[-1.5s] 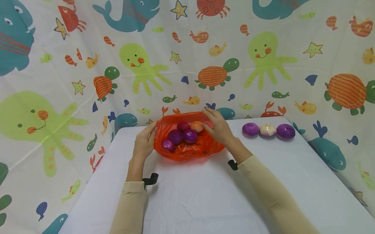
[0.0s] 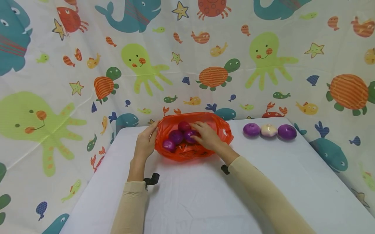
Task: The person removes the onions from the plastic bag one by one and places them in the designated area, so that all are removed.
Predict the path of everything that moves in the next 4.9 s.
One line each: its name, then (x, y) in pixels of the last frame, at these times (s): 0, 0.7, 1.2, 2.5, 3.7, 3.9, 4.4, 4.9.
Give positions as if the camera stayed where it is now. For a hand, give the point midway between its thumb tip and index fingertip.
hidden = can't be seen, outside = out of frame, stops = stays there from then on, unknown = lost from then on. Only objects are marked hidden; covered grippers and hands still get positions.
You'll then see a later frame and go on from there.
purple onion: (190, 136) (190, 136) (190, 137) (187, 132) (197, 121) (203, 122) (214, 118) (222, 115)
right hand: (186, 131) (185, 135) (185, 137) (180, 133) (192, 122) (197, 123) (208, 119) (216, 116)

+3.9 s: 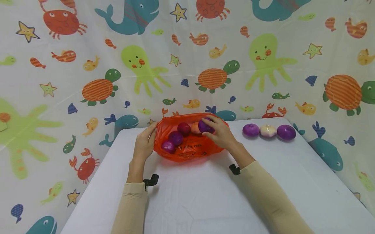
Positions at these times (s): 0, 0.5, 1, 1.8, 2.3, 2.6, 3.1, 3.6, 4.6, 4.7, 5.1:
purple onion: (206, 125) (217, 122) (225, 118) (236, 115) (238, 117) (238, 119) (236, 122) (235, 126) (236, 130) stops
right hand: (199, 126) (210, 122) (219, 119) (230, 114) (232, 116) (232, 118) (231, 122) (229, 126) (231, 131) stops

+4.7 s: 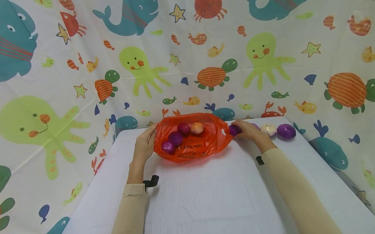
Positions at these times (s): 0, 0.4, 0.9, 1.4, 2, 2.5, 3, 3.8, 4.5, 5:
right hand: (230, 131) (230, 131) (229, 131) (228, 127) (217, 109) (204, 113) (192, 121) (180, 132) (172, 140) (166, 144)

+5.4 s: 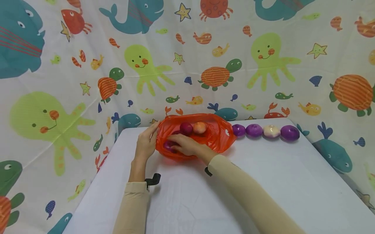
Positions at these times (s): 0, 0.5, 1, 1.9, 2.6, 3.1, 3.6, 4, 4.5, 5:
purple onion: (171, 146) (172, 144) (173, 144) (178, 145) (179, 145) (179, 139) (186, 132) (195, 130) (201, 132) (201, 132)
right hand: (163, 146) (167, 147) (166, 148) (173, 145) (174, 147) (174, 141) (181, 134) (191, 131) (197, 132) (197, 133)

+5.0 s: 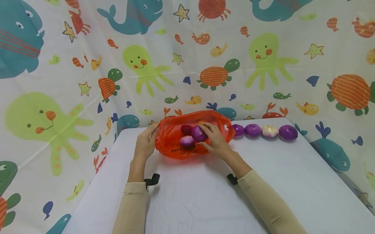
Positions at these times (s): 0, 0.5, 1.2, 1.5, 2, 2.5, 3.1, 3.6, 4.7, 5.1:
purple onion: (199, 133) (202, 132) (206, 130) (210, 129) (217, 126) (224, 124) (236, 123) (247, 123) (267, 130) (272, 132)
right hand: (195, 134) (197, 133) (203, 132) (206, 130) (213, 128) (220, 125) (232, 124) (244, 124) (262, 130) (267, 131)

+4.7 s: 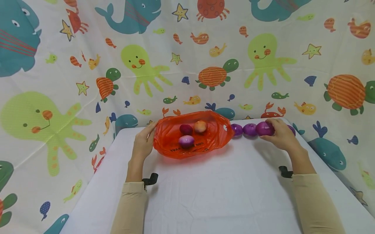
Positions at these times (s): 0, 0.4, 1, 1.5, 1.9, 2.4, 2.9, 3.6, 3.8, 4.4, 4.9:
purple onion: (265, 129) (270, 131) (281, 134) (286, 137) (291, 141) (295, 145) stops
right hand: (260, 129) (265, 131) (276, 133) (281, 138) (287, 141) (292, 144) (293, 145) (294, 145) (293, 145) (294, 144) (295, 142)

